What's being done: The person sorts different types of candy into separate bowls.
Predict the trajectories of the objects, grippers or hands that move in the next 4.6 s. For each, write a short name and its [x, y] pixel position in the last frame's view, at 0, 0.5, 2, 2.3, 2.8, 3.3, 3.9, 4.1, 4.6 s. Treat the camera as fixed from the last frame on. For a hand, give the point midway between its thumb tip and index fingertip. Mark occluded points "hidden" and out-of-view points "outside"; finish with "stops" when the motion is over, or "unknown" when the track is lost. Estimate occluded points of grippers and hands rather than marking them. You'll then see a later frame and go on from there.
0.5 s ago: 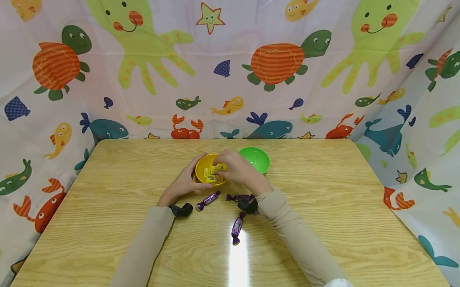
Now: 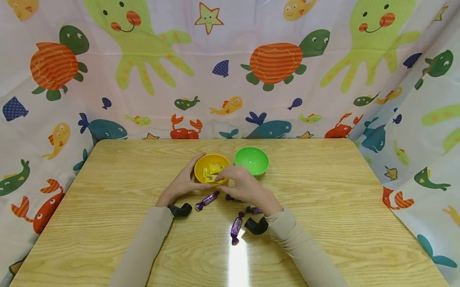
purple wrapped candy: [208, 200] [208, 200] [224, 214] [237, 213] [253, 197] [258, 180] [264, 161] [260, 162] [252, 168]
left hand: [210, 168] [210, 168] [232, 153] [243, 155] [251, 159] [249, 162] [253, 168] stops
right hand: [218, 184] [213, 203] [229, 213] [242, 211] [260, 196] [265, 180] [268, 163] [264, 163] [258, 166]

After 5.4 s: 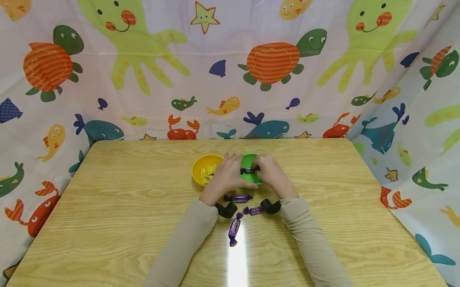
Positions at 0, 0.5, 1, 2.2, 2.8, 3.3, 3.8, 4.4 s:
purple wrapped candy: [239, 199] [239, 199] [239, 199] [236, 198] [242, 202] [259, 196] [271, 172] [257, 174]
right hand: [256, 169] [254, 168] [252, 172] [242, 203] [248, 205] [264, 198] [274, 174] [260, 175]

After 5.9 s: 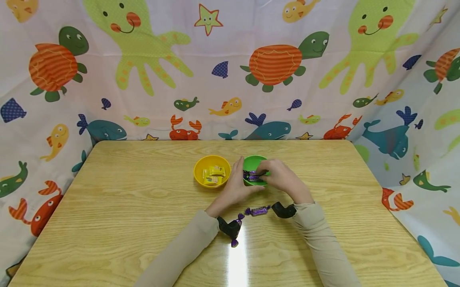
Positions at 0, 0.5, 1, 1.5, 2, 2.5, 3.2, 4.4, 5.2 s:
purple wrapped candy: [259, 211] [259, 211] [259, 211] [259, 212] [260, 211] [265, 211] [264, 170] [255, 172] [256, 172]
right hand: [259, 176] [263, 185] [263, 208] [261, 211] [262, 211] [267, 211] [265, 171] [256, 171] [258, 170]

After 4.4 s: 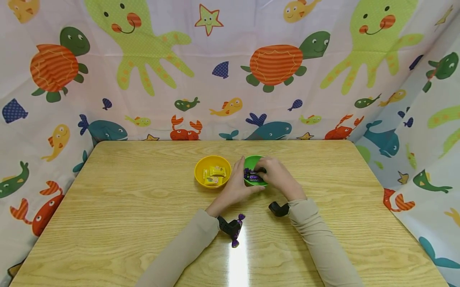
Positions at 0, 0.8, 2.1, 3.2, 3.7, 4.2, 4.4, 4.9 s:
purple wrapped candy: [237, 230] [237, 230] [237, 230] [248, 229] [261, 221] [264, 192] [261, 179] [254, 174]
right hand: [257, 172] [259, 171] [237, 225] [249, 229] [261, 221] [265, 193] [262, 179] [256, 174]

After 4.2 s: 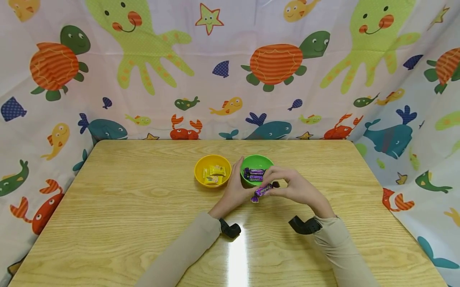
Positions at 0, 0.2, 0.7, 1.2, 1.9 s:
purple wrapped candy: [264, 191] [261, 178] [254, 174] stops
right hand: [265, 192] [262, 178] [256, 174] stops

